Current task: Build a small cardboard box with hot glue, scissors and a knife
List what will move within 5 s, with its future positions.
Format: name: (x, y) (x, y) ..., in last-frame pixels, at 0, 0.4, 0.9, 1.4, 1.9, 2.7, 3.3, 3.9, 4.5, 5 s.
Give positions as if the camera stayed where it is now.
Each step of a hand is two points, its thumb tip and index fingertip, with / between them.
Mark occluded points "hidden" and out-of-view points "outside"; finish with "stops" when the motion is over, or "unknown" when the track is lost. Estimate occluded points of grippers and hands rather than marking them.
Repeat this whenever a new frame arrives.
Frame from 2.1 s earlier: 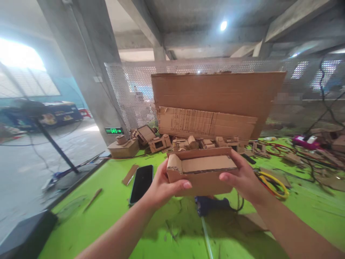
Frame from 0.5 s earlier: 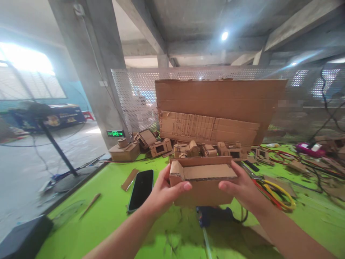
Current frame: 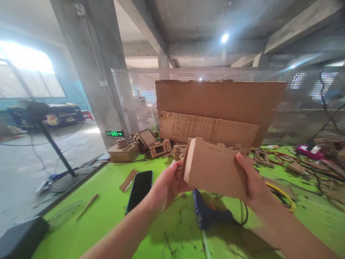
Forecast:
small cardboard box: (215, 168) (211, 170) (200, 163) (197, 162) (195, 165) (194, 163) (193, 160) (192, 162) (198, 164) (185, 158)
left hand: (180, 162)/(192, 164) (194, 175)/(200, 172) (187, 165)/(189, 165) (182, 162)/(182, 162) (183, 162)/(181, 158) (195, 180)/(194, 172) (184, 167)/(191, 166) (191, 173)/(188, 168) (187, 167)/(196, 177) (176, 159)/(184, 165)
right hand: (233, 156)/(219, 157) (226, 154)/(213, 160) (220, 163)/(211, 161) (210, 172)/(204, 164) (213, 167)/(208, 161) (214, 166)/(210, 164) (206, 175)/(207, 167) (203, 184)/(203, 171) (204, 188)/(200, 173) (217, 173)/(220, 175)

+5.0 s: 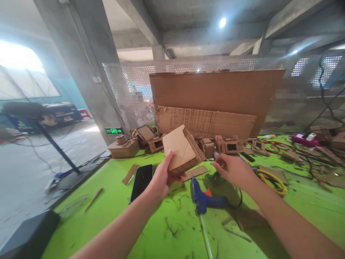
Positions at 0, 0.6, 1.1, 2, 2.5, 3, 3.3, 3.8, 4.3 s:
small cardboard box: (183, 150) (185, 151) (187, 152) (192, 159) (193, 162) (189, 156) (185, 157) (178, 150) (175, 149)
blue hot glue gun: (204, 199) (204, 199) (204, 199) (204, 199) (204, 199) (204, 199) (204, 199) (205, 195) (221, 159)
red-handled scissors: (253, 173) (247, 171) (243, 169) (229, 162) (225, 165) (232, 170) (233, 171) (235, 174) hidden
left hand: (173, 152)/(182, 158) (175, 153)/(184, 163) (174, 154)/(184, 161) (178, 156)/(186, 159) (178, 158)/(188, 162) (174, 155)/(183, 158) (168, 153)/(176, 153) (161, 149)/(168, 148) (159, 150)/(164, 149)
right hand: (214, 164)/(217, 166) (253, 175)/(250, 172) unknown

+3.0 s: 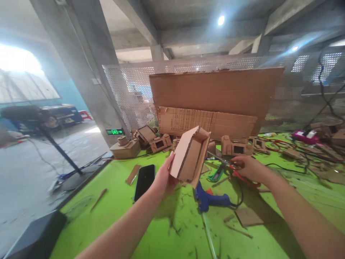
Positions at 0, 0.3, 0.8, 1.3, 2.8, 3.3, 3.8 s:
small cardboard box: (190, 156) (186, 156) (179, 149) (176, 149) hidden (184, 154) hidden
blue hot glue gun: (207, 199) (207, 199) (207, 194) (222, 158) (221, 158) (218, 161) (216, 167)
left hand: (176, 155)/(184, 157) (170, 153)/(177, 153) (162, 149)/(169, 149) (160, 150)/(165, 149) unknown
right hand: (234, 170)/(232, 165) (217, 179)/(215, 173) (220, 201)/(209, 193) (220, 168)/(217, 160) (218, 164)/(225, 176) (216, 168)/(223, 180) (213, 173)/(218, 183)

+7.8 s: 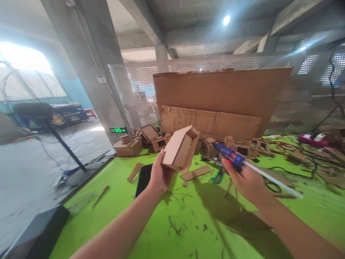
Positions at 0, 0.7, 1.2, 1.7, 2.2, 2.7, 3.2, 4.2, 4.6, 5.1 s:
small cardboard box: (181, 149) (201, 188) stops
blue hot glue gun: (229, 155) (237, 154) (215, 172) (211, 175) (225, 160) (222, 162) (213, 173) (226, 159) (223, 162) (212, 174)
left hand: (166, 150)/(171, 151) (191, 166)/(187, 173) (202, 172)/(203, 176) (200, 171)/(196, 182) (224, 228)/(221, 227) (224, 232)/(233, 235) (206, 175)/(203, 188) (229, 225)/(227, 231) (227, 211)/(218, 215) (207, 175)/(204, 186)
right hand: (223, 161)/(224, 165) (238, 157)/(226, 161) (213, 182)/(209, 171) (209, 185)/(204, 173) (222, 166)/(219, 166) (220, 168)/(219, 170) (212, 182)/(208, 172) (225, 163)/(216, 166) (222, 167)/(215, 168) (210, 182)/(206, 177)

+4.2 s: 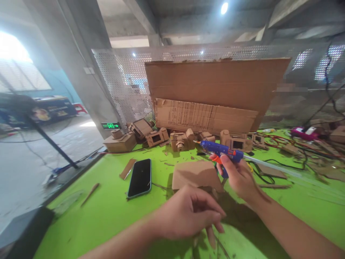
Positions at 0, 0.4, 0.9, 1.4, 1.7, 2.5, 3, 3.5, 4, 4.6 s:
blue hot glue gun: (222, 153) (220, 156) (208, 169) (210, 168) (207, 170) (219, 154) (219, 154) (212, 166) (216, 159) (214, 161)
left hand: (225, 219)/(223, 225) (223, 206)/(214, 210) (202, 170)/(199, 181) (204, 172)/(201, 178) (202, 172)/(198, 181) (223, 221)/(216, 229) (201, 177)/(205, 184) (201, 170)/(198, 173) (208, 184)/(206, 188) (206, 195)/(202, 193)
right hand: (222, 157)/(212, 160) (218, 161)/(211, 163) (206, 177)/(201, 172) (208, 176)/(203, 170) (205, 179)/(199, 171) (221, 157)/(209, 161) (221, 157)/(210, 164) (212, 173)/(206, 174) (216, 164)/(209, 169) (213, 166)/(209, 170)

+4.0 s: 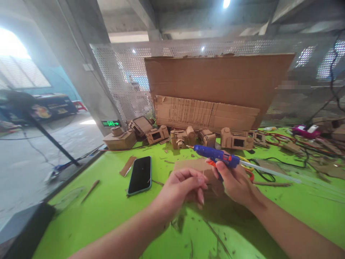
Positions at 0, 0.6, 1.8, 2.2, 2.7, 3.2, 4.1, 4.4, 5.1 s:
small cardboard box: (197, 176) (197, 176) (197, 176) (197, 176) (197, 176) (197, 176) (198, 177) (196, 159) (201, 165)
blue hot glue gun: (217, 156) (215, 158) (222, 151) (223, 149) (223, 149) (224, 148) (229, 144) (236, 140) (238, 142)
left hand: (208, 181)/(207, 185) (207, 193)/(203, 190) (224, 213)/(224, 212) (217, 192)/(213, 197) (225, 207)/(216, 208) (232, 231)/(233, 235) (194, 194)/(189, 155) (192, 178)/(184, 140) (191, 164)/(181, 143)
right hand: (217, 161)/(210, 166) (214, 163)/(210, 168) (219, 157)/(212, 158) (222, 151)/(212, 155) (222, 151)/(212, 156) (223, 150)/(213, 155) (228, 145)/(218, 151) (233, 140)/(224, 147) (229, 146)/(222, 147)

